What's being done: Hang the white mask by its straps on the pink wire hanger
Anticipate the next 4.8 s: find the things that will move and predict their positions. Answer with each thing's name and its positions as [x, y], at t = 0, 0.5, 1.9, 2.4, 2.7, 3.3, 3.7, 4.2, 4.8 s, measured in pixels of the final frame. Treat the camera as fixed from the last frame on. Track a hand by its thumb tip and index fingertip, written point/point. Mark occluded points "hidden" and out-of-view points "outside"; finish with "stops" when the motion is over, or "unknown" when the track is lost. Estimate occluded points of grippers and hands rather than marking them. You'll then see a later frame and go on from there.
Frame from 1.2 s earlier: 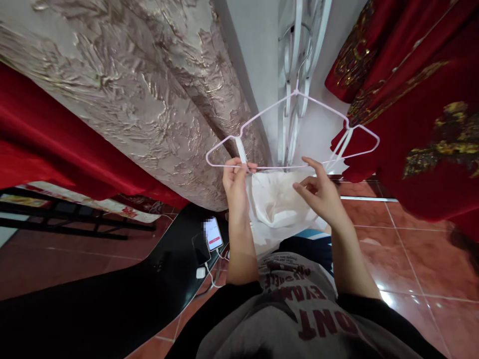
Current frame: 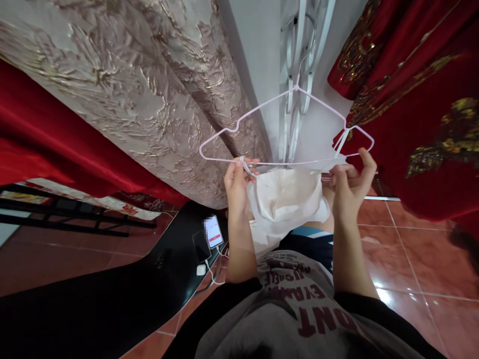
pink wire hanger: [292, 129] [293, 129] [307, 129] [303, 127] [302, 129] [300, 130] [307, 129] [296, 131] [296, 131]
white fabric mask with straps: [284, 199] [287, 199] [283, 202] [283, 203] [298, 198] [287, 201] [282, 198] [275, 204] [275, 201]
left hand: [241, 157]/[249, 164] [237, 155]/[246, 165] [250, 133]/[249, 144] [242, 155]/[246, 160] [235, 153]/[240, 161] [237, 155]/[238, 163] [262, 168]/[266, 170] [205, 147]/[225, 145] [238, 159]/[242, 161]
right hand: [334, 167]/[353, 149] [366, 125]/[368, 113] [339, 157]/[329, 162] [320, 170]/[323, 160] [383, 151]/[389, 146] [338, 156]/[338, 147] [292, 184]/[299, 163] [286, 187]/[291, 164] [285, 189]/[290, 166]

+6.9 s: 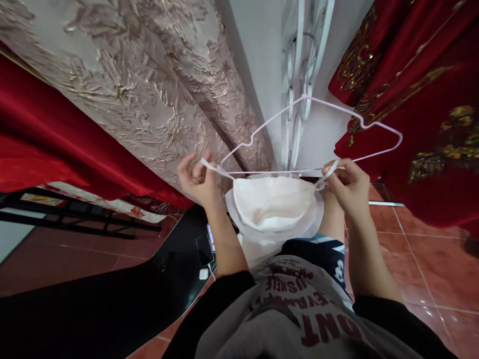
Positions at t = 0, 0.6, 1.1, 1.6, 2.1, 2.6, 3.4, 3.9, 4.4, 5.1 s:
pink wire hanger: [308, 138] [310, 136] [301, 135] [297, 137] [304, 138] [295, 137] [294, 137] [295, 137] [303, 137] [311, 136]
white fabric mask with straps: [274, 207] [283, 206] [294, 204] [288, 205] [284, 203] [268, 204] [290, 204] [297, 202] [286, 208] [279, 206]
left hand: [214, 161]/[195, 157] [234, 147]/[233, 151] [242, 161]/[244, 165] [241, 162]/[243, 169] [254, 178]/[259, 181] [225, 160]/[226, 157] [243, 164]/[249, 172] [245, 162]/[249, 172] [250, 167]/[256, 171] [244, 139]/[252, 146]
right hand: [321, 170]/[327, 173] [320, 174]/[325, 176] [393, 160]/[395, 154] [364, 149]/[362, 151] [302, 187]/[309, 170] [294, 192]/[299, 172] [347, 164]/[337, 163] [396, 132]/[403, 122] [315, 176]/[314, 169] [320, 172]/[321, 173]

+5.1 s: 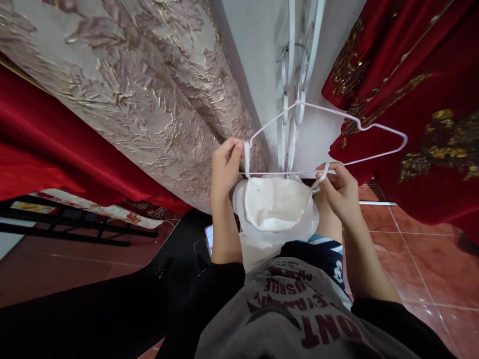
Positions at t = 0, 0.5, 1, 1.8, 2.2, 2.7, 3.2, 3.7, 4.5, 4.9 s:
pink wire hanger: [305, 140] [306, 139] [292, 141] [296, 140] [302, 140] [293, 140] [293, 140] stops
white fabric mask with straps: [276, 207] [281, 206] [292, 204] [279, 207] [283, 206] [274, 206] [282, 206] [284, 206] [286, 206] [283, 208]
left hand: [241, 143]/[249, 149] [247, 164]/[248, 168] [230, 165]/[231, 173] [236, 168]/[237, 174] [252, 179]/[257, 180] [235, 167]/[240, 171] [239, 167]/[245, 175] [238, 168]/[244, 175] [239, 169]/[247, 177] [235, 168]/[243, 176]
right hand: [315, 174]/[317, 175] [310, 180]/[313, 170] [354, 150]/[360, 141] [297, 194]/[295, 173] [296, 190]/[301, 169] [288, 196]/[291, 172] [314, 186]/[312, 185] [319, 178]/[317, 179] [327, 172]/[333, 173] [334, 167]/[328, 157]

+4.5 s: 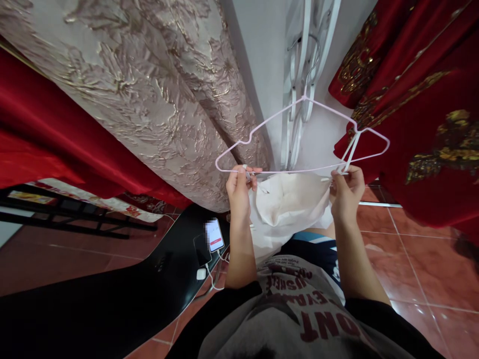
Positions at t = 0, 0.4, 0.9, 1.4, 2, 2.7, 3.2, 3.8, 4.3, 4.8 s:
white fabric mask with straps: [290, 204] [287, 206] [293, 202] [299, 201] [284, 210] [286, 209] [276, 205] [282, 205] [296, 203] [286, 208]
left hand: [243, 165]/[250, 173] [239, 164]/[246, 173] [244, 164]/[249, 174] [244, 164]/[248, 174] [249, 167]/[253, 175] [247, 172]/[246, 169] [245, 147]/[248, 141] [237, 156]/[243, 164] [223, 156]/[229, 167] [226, 155]/[230, 168]
right hand: [332, 172]/[338, 172] [341, 167]/[335, 156] [366, 144]/[374, 127] [394, 153]/[416, 141] [345, 157]/[314, 163] [332, 155]/[309, 169] [327, 159]/[308, 169] [324, 161]/[307, 167] [371, 162]/[368, 165] [352, 142]/[358, 137]

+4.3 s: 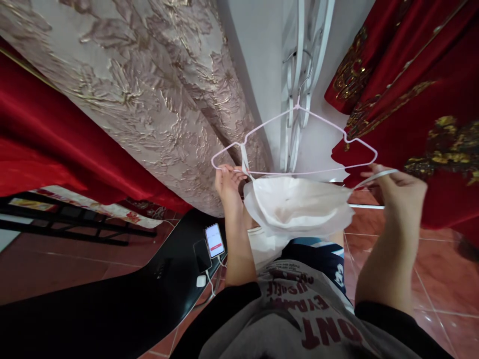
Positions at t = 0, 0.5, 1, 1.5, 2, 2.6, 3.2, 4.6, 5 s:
pink wire hanger: [296, 143] [299, 145] [306, 141] [302, 140] [297, 141] [294, 142] [299, 143] [306, 140] [299, 142]
white fabric mask with straps: [296, 206] [286, 211] [283, 206] [277, 209] [284, 205] [289, 207] [289, 209] [286, 209] [298, 205]
left hand: [224, 161]/[229, 172] [227, 160]/[231, 172] [239, 166]/[246, 170] [217, 148]/[223, 144] [238, 162]/[247, 174] [233, 160]/[241, 174] [238, 164]/[246, 176] [243, 163]/[244, 169] [230, 156]/[231, 166]
right hand: [368, 165]/[365, 168] [348, 146]/[354, 142] [290, 185]/[287, 173] [291, 178]/[287, 176] [317, 175]/[321, 161] [340, 150]/[339, 145] [318, 172]/[316, 168] [326, 176]/[325, 165] [362, 149]/[364, 149]

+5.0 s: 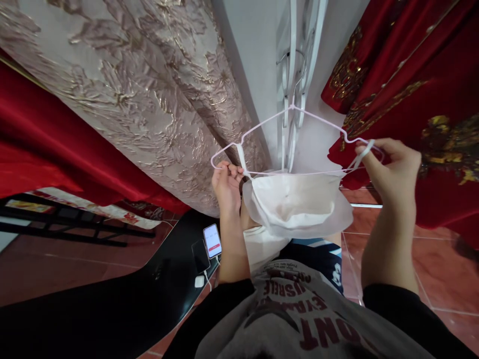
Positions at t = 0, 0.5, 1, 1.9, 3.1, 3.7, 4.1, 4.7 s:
pink wire hanger: [294, 143] [295, 143] [298, 141] [291, 143] [291, 143] [296, 143] [301, 143] [304, 142]
white fabric mask with straps: [293, 205] [286, 207] [279, 204] [274, 207] [288, 204] [278, 211] [267, 212] [278, 209]
left hand: [225, 157]/[227, 166] [224, 157]/[230, 168] [251, 173]/[247, 173] [243, 169]/[250, 171] [243, 166]/[246, 176] [247, 172]/[251, 175] [222, 171]/[214, 163] [237, 157]/[238, 164]
right hand: [357, 149]/[359, 149] [340, 159]/[341, 148] [287, 197]/[285, 186] [288, 198]/[285, 196] [375, 145]/[385, 132] [298, 180]/[293, 177] [300, 183]/[298, 176] [297, 187]/[297, 177]

